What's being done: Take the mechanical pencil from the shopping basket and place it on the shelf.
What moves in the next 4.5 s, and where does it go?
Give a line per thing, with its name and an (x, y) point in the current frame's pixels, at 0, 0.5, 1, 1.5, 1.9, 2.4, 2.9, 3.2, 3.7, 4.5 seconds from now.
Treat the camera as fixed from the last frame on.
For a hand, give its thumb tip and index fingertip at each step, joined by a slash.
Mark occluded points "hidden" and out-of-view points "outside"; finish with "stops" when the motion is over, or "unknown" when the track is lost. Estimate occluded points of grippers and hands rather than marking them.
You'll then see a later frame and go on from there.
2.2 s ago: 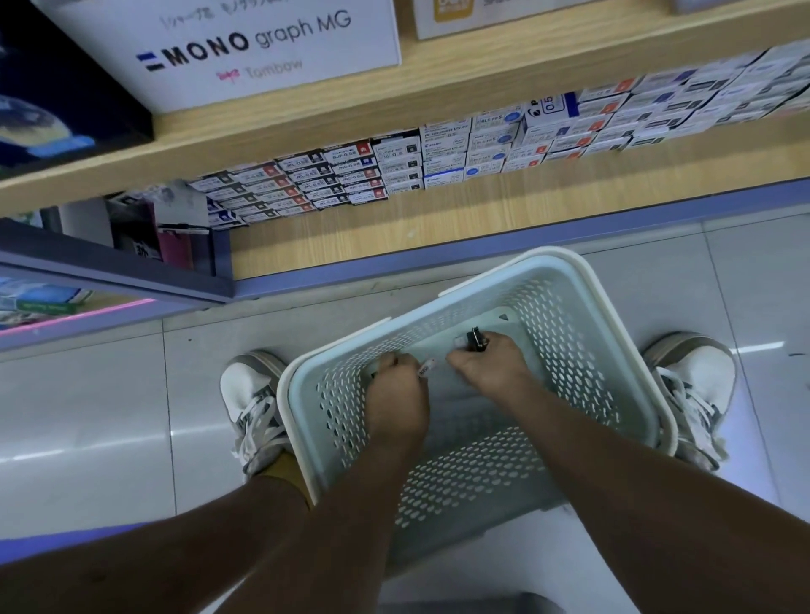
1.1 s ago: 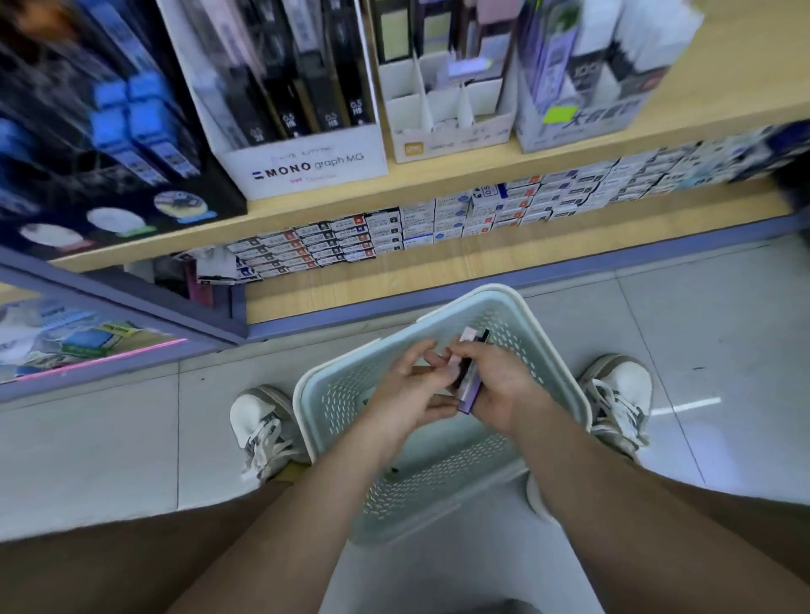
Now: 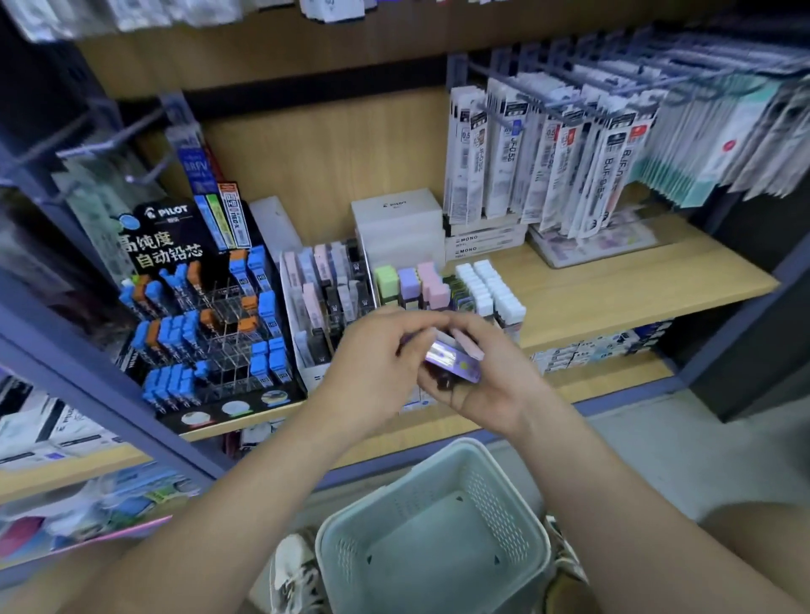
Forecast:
purple pencil lead case: (452, 360) (467, 322) (474, 274) (481, 284) (475, 318) (474, 319) (474, 319) (474, 319) hidden hidden
pale blue pencil lead case: hidden hidden hidden hidden (547, 270) (536, 278) (530, 294) (507, 296) (470, 304) (363, 258)
pink pencil lead case: (466, 343) (504, 317) (523, 279) (545, 293) (563, 300) (563, 302) (552, 315) (539, 318) (509, 328) (453, 307)
black pencil lead case: hidden (500, 281) (541, 277) (556, 257) (574, 259) (571, 266) (552, 270) (537, 278) (503, 288) (455, 265)
left hand: (429, 331)/(454, 320) (449, 304)/(457, 293) (449, 278)/(445, 271) (468, 270)/(483, 255) (464, 296)/(471, 299) (457, 274)/(464, 280) (423, 307)/(413, 311) (414, 287)/(409, 286) (411, 270)/(418, 269) (360, 267)/(366, 230)
right hand: (437, 315)/(425, 325) (456, 297)/(445, 307) (490, 287)/(496, 284) (511, 260)/(511, 265) (537, 276)/(524, 263) (524, 265)/(518, 274) (511, 282)/(503, 288) (493, 281)/(485, 291) (465, 306)/(457, 303) (416, 284)/(408, 280)

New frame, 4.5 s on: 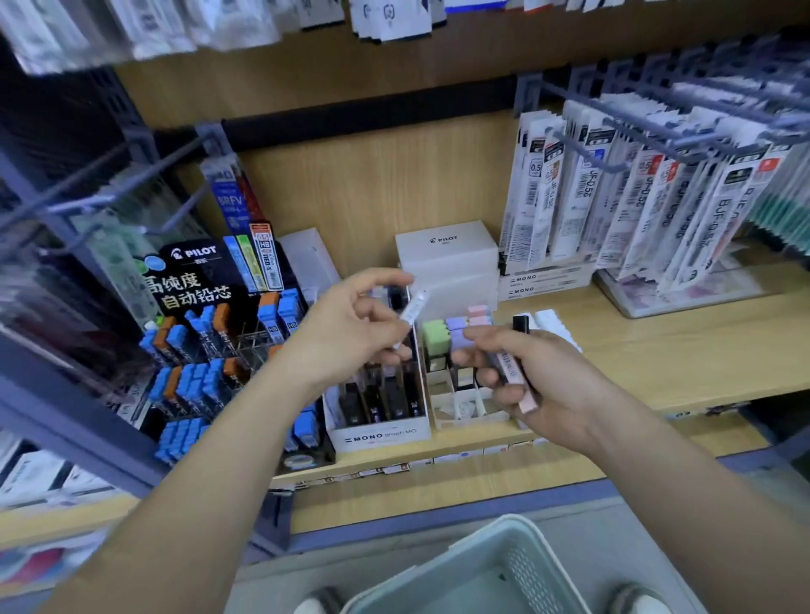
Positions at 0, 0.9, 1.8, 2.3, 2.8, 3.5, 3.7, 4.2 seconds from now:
pale blue pencil lead case: (409, 315) (321, 330) hidden hidden hidden hidden hidden hidden
pink pencil lead case: (516, 380) (479, 358) (453, 369) (446, 348) (426, 362) (391, 364) (393, 356) (363, 357)
translucent gray pencil lead case: hidden (452, 343) (425, 359) (402, 339) (376, 355) (359, 384) (359, 384) (406, 369)
black pencil lead case: (521, 328) (479, 313) (453, 325) (456, 325) (438, 327) (402, 348) (405, 347) (414, 335)
left hand: (405, 327)/(414, 281) (337, 324)/(332, 317) (310, 335)/(329, 326) (384, 346)/(383, 345) (380, 341)/(383, 327) (377, 350)/(378, 351) (369, 341)/(370, 344) (334, 352)/(350, 344)
right hand: (471, 348)/(461, 340) (438, 342)/(416, 330) (417, 361)/(397, 356) (397, 350)/(398, 351) (399, 355)/(378, 353) (364, 385)/(367, 378) (365, 393)/(363, 377) (396, 365)/(389, 359)

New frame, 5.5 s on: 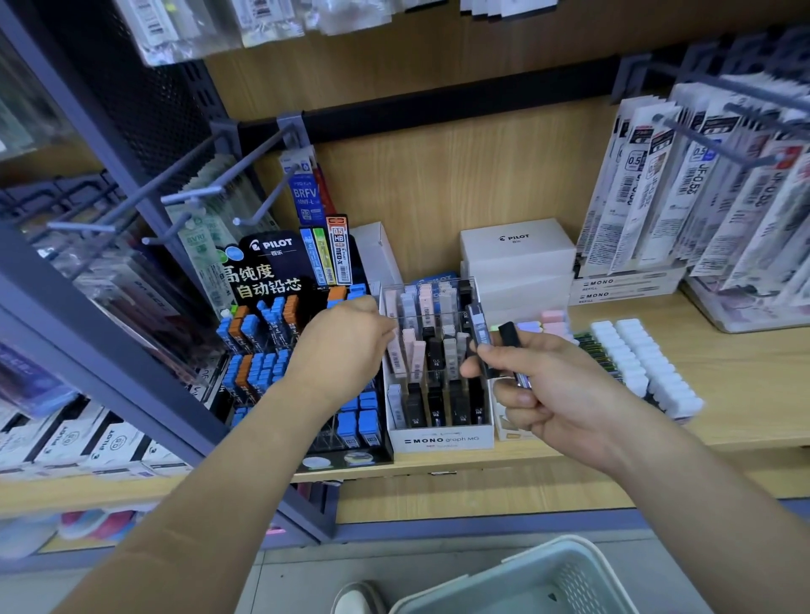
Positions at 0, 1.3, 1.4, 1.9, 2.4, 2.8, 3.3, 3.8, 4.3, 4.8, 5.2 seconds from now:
translucent gray pencil lead case: (481, 337) (463, 348) (466, 346) (473, 338) (471, 323) (436, 320) (418, 347) (425, 347) (424, 353) (426, 383) (438, 401)
black pencil lead case: (514, 351) (512, 355) (515, 353) (524, 348) (533, 342) (533, 359) (535, 343) (531, 348) (531, 358) (518, 364) (509, 364)
left hand: (391, 323)/(387, 328) (392, 334)/(378, 339) (395, 334)/(378, 341) (367, 301)/(366, 304) (396, 293)/(392, 299) (428, 300)/(421, 295) (420, 332)/(427, 320) (425, 340)/(441, 327) (419, 337)/(427, 326) (424, 376)/(430, 366) (441, 394)/(450, 383)
right hand: (476, 353)/(474, 351) (480, 367)/(478, 364) (481, 364)/(479, 363) (489, 357)/(485, 355) (487, 339)/(499, 354) (495, 338)/(484, 343) (513, 324)/(496, 328) (515, 336)/(493, 337) (514, 341)/(495, 338) (498, 348)/(481, 346) (496, 356)/(482, 345)

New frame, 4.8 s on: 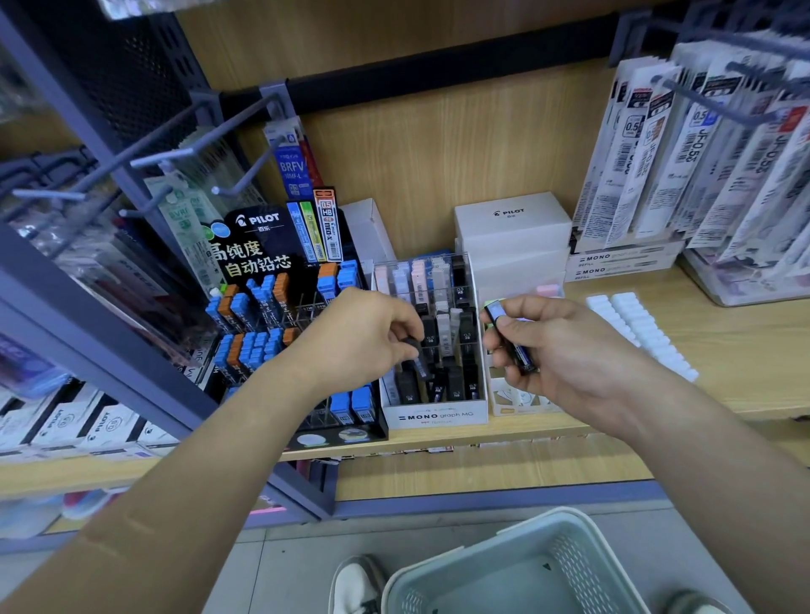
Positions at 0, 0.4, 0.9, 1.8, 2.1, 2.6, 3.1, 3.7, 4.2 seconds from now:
translucent gray pencil lead case: (419, 358) (431, 376) (434, 382) (448, 384) hidden hidden hidden hidden hidden
black pencil lead case: (510, 337) (501, 336) (498, 348) (480, 375) (470, 375) stops
left hand: (416, 352)/(422, 341) (434, 370)/(443, 359) (434, 384)/(439, 362) (457, 371)/(463, 363) (468, 374)/(467, 365) (477, 363)/(476, 362) (465, 351)/(466, 331) (440, 326)/(433, 325) (441, 322)/(441, 313)
right hand: (491, 322)/(473, 320) (488, 330)/(474, 319) (492, 337)/(480, 310) (484, 360)/(472, 350) (475, 363)/(463, 357) (593, 304)/(562, 294) (589, 332)/(565, 309) (497, 344)/(468, 302) (486, 357)/(458, 298)

